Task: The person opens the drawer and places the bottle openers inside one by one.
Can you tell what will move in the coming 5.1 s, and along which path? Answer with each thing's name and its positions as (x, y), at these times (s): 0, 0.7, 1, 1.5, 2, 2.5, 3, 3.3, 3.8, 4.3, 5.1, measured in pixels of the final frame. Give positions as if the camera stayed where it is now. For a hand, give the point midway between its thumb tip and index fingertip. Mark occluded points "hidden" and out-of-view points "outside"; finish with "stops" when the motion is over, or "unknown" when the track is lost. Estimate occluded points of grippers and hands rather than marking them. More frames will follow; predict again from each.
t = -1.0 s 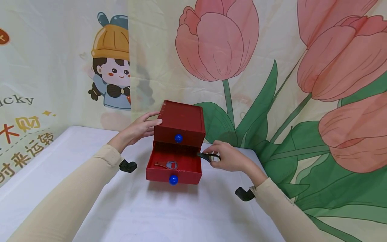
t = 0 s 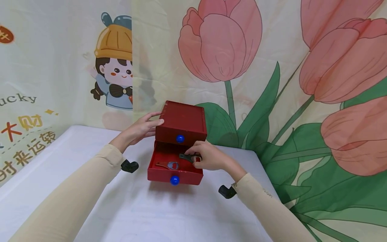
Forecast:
black bottle opener: (190, 158) (185, 161) (183, 162) (182, 165) stops
right hand: (188, 161) (183, 164) (182, 165) (180, 168) (180, 168) (188, 161) (202, 158) (206, 163) (204, 177) (193, 190) (178, 185)

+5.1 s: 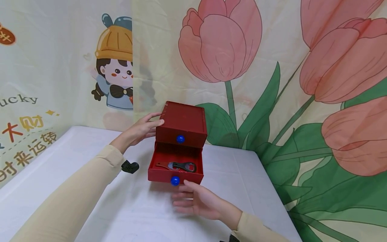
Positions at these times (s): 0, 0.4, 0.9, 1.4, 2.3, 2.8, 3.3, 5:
red drawer with blue knob: (176, 170) (176, 170) (176, 170) (176, 168) (177, 162) (177, 157) (177, 154) (178, 149)
right hand: (178, 186) (176, 182) (171, 180) (171, 176) (173, 168) (173, 163) (173, 157) (175, 152)

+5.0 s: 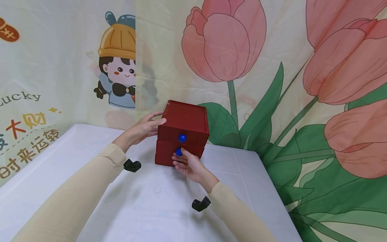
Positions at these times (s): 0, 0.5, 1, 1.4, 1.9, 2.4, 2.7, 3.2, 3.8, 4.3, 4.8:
right hand: (177, 152) (179, 155) (202, 156) (212, 136) (206, 123) stops

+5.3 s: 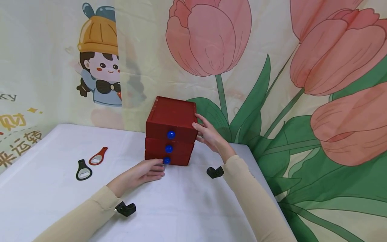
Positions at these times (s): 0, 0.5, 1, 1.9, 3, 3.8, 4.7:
red drawer with blue knob: (167, 159) (167, 159) (167, 158) (167, 159) (166, 163) (166, 166) (165, 171)
left hand: (160, 163) (165, 162) (168, 162) (167, 161) (165, 169) (164, 175) (163, 180)

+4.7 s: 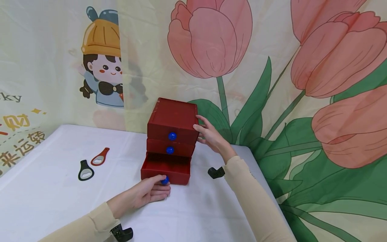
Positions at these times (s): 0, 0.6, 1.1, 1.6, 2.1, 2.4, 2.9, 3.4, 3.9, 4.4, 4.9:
left hand: (164, 181) (164, 186) (164, 190) (163, 191) (153, 191) (141, 188) (117, 177) (97, 169) (88, 166) (77, 170) (79, 169)

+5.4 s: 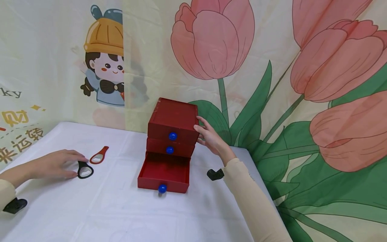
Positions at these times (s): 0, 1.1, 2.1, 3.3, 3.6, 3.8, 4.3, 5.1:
dark green bottle opener: (85, 169) (87, 172) (95, 172) (141, 161) (151, 164) (156, 164) (167, 167) (172, 173)
left hand: (80, 169) (85, 174) (93, 173) (139, 164) (149, 165) (154, 166) (166, 169) (171, 174)

